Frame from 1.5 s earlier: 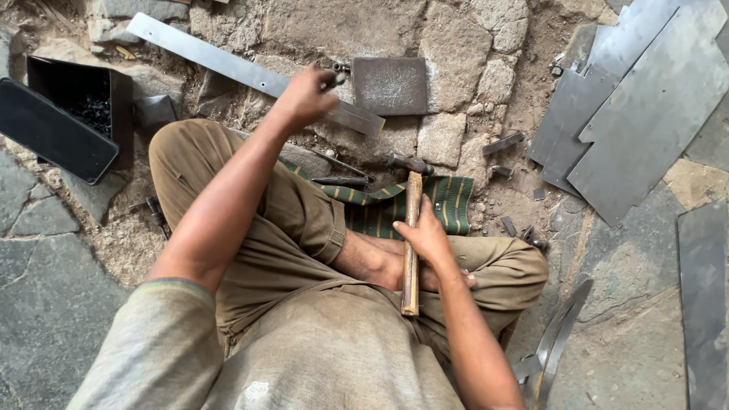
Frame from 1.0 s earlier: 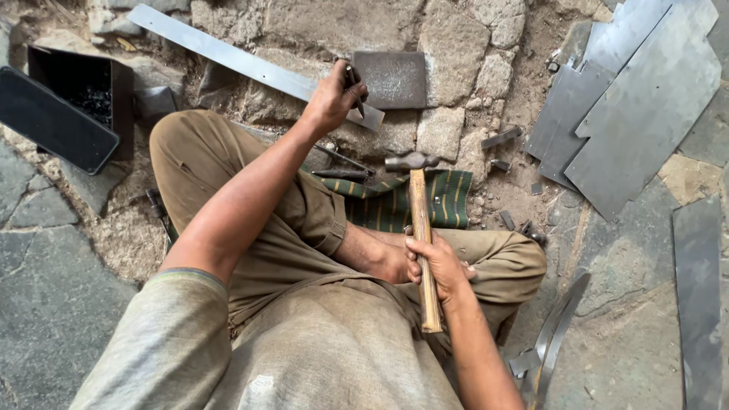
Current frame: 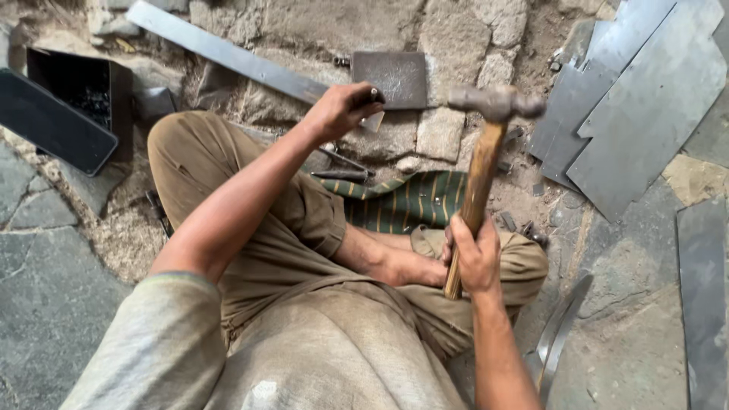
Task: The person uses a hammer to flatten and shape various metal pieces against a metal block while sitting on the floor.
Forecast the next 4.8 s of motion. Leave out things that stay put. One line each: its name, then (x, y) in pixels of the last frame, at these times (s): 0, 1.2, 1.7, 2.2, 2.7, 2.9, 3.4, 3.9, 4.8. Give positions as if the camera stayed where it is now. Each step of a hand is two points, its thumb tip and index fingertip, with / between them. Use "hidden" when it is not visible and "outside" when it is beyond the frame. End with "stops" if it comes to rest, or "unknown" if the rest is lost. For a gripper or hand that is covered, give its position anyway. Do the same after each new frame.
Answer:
wooden-handled ball-peen hammer: (481, 177) (435, 125) (414, 158) (398, 234) stops
dark steel punch: (369, 98) (345, 79) (342, 75) (503, 158) (305, 125) (273, 127) (393, 132) (296, 149) (283, 120)
straight metal strip with holes: (253, 65) (255, 84) (264, 87) (470, 101) (612, 185) stops
curved metal strip with rusty end: (551, 330) (551, 330) (551, 330) (551, 330) (551, 330) (556, 349) (617, 278) (386, 206) (409, 100)
left hand: (374, 100)/(372, 98) (354, 98)/(326, 85) (349, 96)/(323, 75) (485, 202)/(493, 176) (312, 143)/(305, 128) (284, 147)/(276, 131) (417, 145)/(412, 132) (288, 101)/(319, 119) (294, 66)/(307, 80)
right hand: (458, 219)/(457, 224) (430, 181)/(434, 175) (411, 181)/(415, 195) (483, 236)/(486, 223) (504, 361)/(538, 378) (489, 382)/(509, 393) (574, 340)/(582, 353) (486, 242)/(481, 255) (523, 129)/(512, 134)

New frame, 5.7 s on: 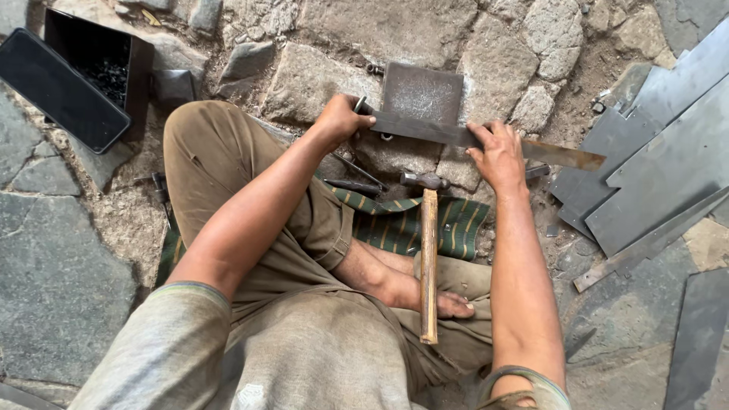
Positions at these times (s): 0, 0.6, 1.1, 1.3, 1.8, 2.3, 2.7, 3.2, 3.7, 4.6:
wooden-handled ball-peen hammer: (429, 254) (429, 254) (429, 254) (429, 254) (533, 219) (466, 203) (466, 214) (457, 183) (659, 308) (457, 223)
dark steel punch: (361, 106) (368, 94) (393, 103) (403, 106) (403, 113) (393, 117) (363, 84) (377, 79) (374, 85) (379, 85)
curved metal strip with rusty end: (478, 138) (497, 148) (501, 149) (495, 148) (495, 148) (495, 148) (495, 148) (486, 134) (493, 131) (491, 122)
left hand: (374, 120)/(372, 119) (365, 86)/(361, 78) (400, 105)/(391, 101) (407, 117)/(400, 110) (411, 124)/(401, 113) (405, 118)/(396, 115) (374, 91)/(371, 97) (390, 102)/(381, 98) (389, 105)/(375, 99) (383, 97)/(376, 93)
right hand: (466, 156)/(468, 129) (468, 160)/(468, 133) (469, 162)/(469, 132) (442, 188)/(475, 166) (499, 249)/(512, 238) (455, 231)/(458, 230) (449, 242)/(449, 247) (443, 213)/(443, 220) (541, 269)/(547, 238) (460, 239)/(450, 257)

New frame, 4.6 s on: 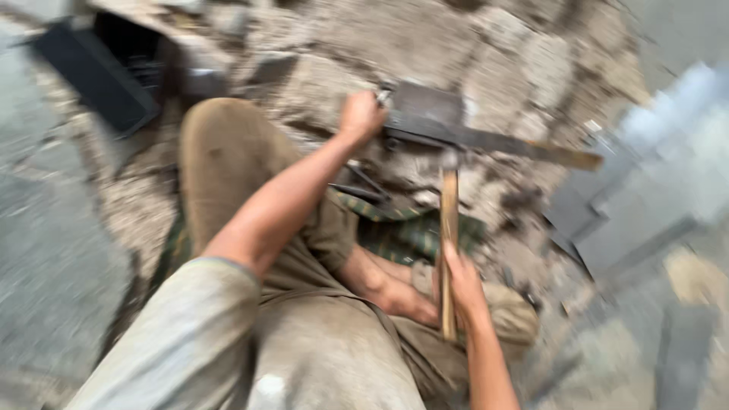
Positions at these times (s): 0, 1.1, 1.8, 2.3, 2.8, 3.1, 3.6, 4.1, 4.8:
wooden-handled ball-peen hammer: (449, 233) (413, 274) (413, 274) (413, 274) (413, 274) (419, 270) (698, 374) (491, 229) (710, 238)
dark steel punch: (382, 98) (310, 105) (302, 62) (351, 65) (407, 112) (418, 119) (415, 121) (414, 122) (385, 99)
curved metal strip with rusty end: (490, 141) (426, 121) (408, 138) (403, 130) (403, 128) (401, 126) (401, 126) (401, 126) (408, 116)
left hand: (385, 110)/(377, 106) (324, 48)/(321, 61) (320, 76)/(315, 77) (357, 60)/(351, 52) (414, 113)/(406, 105) (422, 128)/(417, 121) (421, 129)/(413, 127) (421, 128)/(416, 124) (391, 117)/(369, 106)
right hand: (451, 249)/(440, 266) (471, 147)/(478, 155) (447, 154)/(454, 157) (439, 150)/(445, 150) (443, 158)/(459, 149) (402, 263)/(414, 259) (618, 346)/(638, 287) (459, 255)/(457, 258) (545, 277)/(547, 251)

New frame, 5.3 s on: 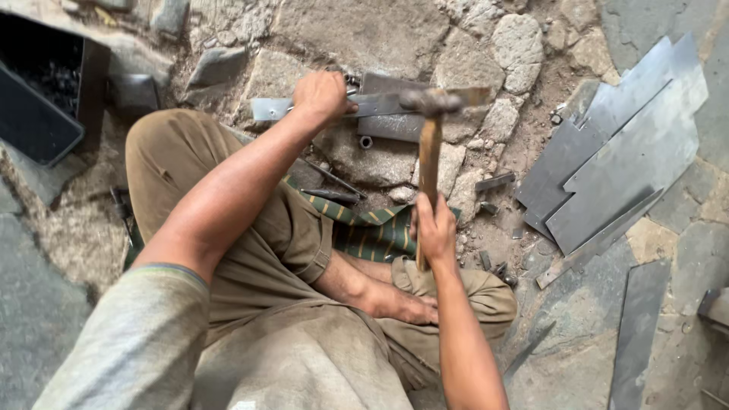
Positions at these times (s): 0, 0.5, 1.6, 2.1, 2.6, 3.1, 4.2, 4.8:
wooden-handled ball-peen hammer: (429, 165) (460, 242) (460, 242) (460, 242) (451, 274) (507, 217) (670, 315) (416, 250)
dark steel punch: (350, 91) (351, 91) (372, 99) (381, 110) (391, 115) (392, 122) (366, 98) (382, 91)
curved metal strip with rusty end: (371, 104) (293, 70) (303, 77) (296, 78) (296, 78) (296, 78) (261, 63) (278, 44)
left hand: (359, 112)/(333, 99) (339, 100)/(341, 83) (376, 96)/(364, 92) (388, 120)/(382, 112) (396, 126)/(393, 113) (394, 129)/(390, 126) (373, 111)/(344, 93) (381, 126)/(368, 99)
right hand: (426, 201)/(420, 210) (431, 184)/(435, 181) (391, 134)/(388, 139) (404, 173)/(422, 171) (408, 259)/(412, 244) (425, 235)/(439, 228) (577, 311)/(563, 256) (413, 244)/(429, 236)

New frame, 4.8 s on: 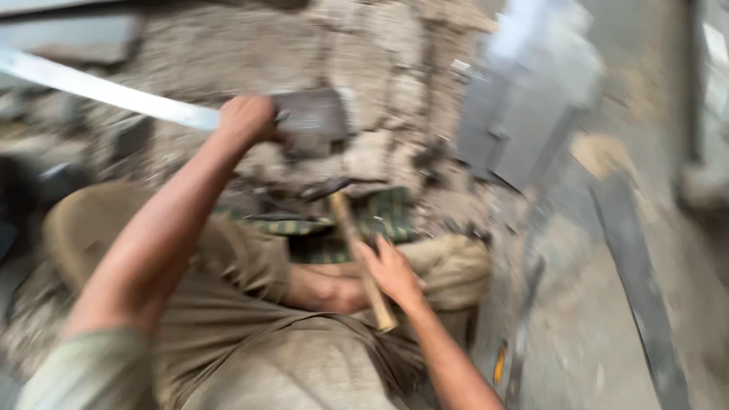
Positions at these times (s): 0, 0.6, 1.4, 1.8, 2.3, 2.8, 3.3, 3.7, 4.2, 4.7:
wooden-handled ball-peen hammer: (358, 248) (342, 264) stops
dark steel punch: (280, 115) (318, 196) (210, 186) (250, 186) (240, 185) (240, 169) (278, 180) (235, 135) (273, 146) (281, 146)
curved metal strip with rusty end: (148, 105) (527, 200) (492, 166) stops
small rectangular metal plate: hidden hidden (478, 336) (533, 316) (350, 173) (363, 176) (327, 156) (298, 158) stops
small yellow and black metal piece: (500, 362) (500, 362) (500, 362) (553, 340) (363, 178) (403, 170) stops
left hand: (291, 147)/(271, 126) (328, 211)/(325, 184) (212, 197)/(210, 183) (247, 199)/(243, 187) (238, 190)/(232, 184) (236, 178)/(236, 172) (276, 182)/(269, 172) (237, 135)/(233, 126) (278, 145)/(269, 135) (286, 145)/(277, 142)
right hand: (360, 245)/(376, 232) (490, 249)/(487, 241) (467, 350)/(494, 353) (527, 329)/(538, 325) (361, 180)/(365, 173) (366, 191)/(383, 169) (337, 174)/(338, 165) (310, 171)/(312, 165) (304, 170)/(306, 163) (345, 238)/(361, 225)

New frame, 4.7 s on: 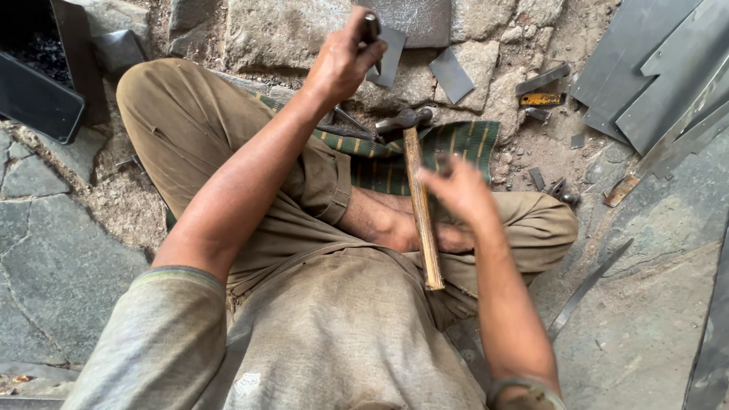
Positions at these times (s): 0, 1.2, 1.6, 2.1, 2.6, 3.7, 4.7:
wooden-handled ball-peen hammer: (420, 197) (564, 142) (464, 183) (429, 233) (429, 233) (428, 215) (458, 176)
dark steel punch: (374, 41) (390, 56) (363, 23) (360, 64) (320, 23) (385, 46) (387, 61)
small rectangular metal plate: (387, 57) (387, 57) (387, 57) (393, 83) (381, 59) (383, 75) (383, 75)
left hand: (380, 42)/(370, 35) (397, 69)/(389, 60) (372, 27)/(374, 23) (367, 86)/(369, 72) (315, 5)/outside (392, 61)/(386, 48) (393, 68)/(390, 66)
right hand: (421, 175)/(443, 163) (487, 173)/(490, 157) (449, 171)/(446, 180) (435, 114)/(447, 85) (394, 75)/(394, 74) (415, 174)/(413, 170) (437, 170)/(450, 169)

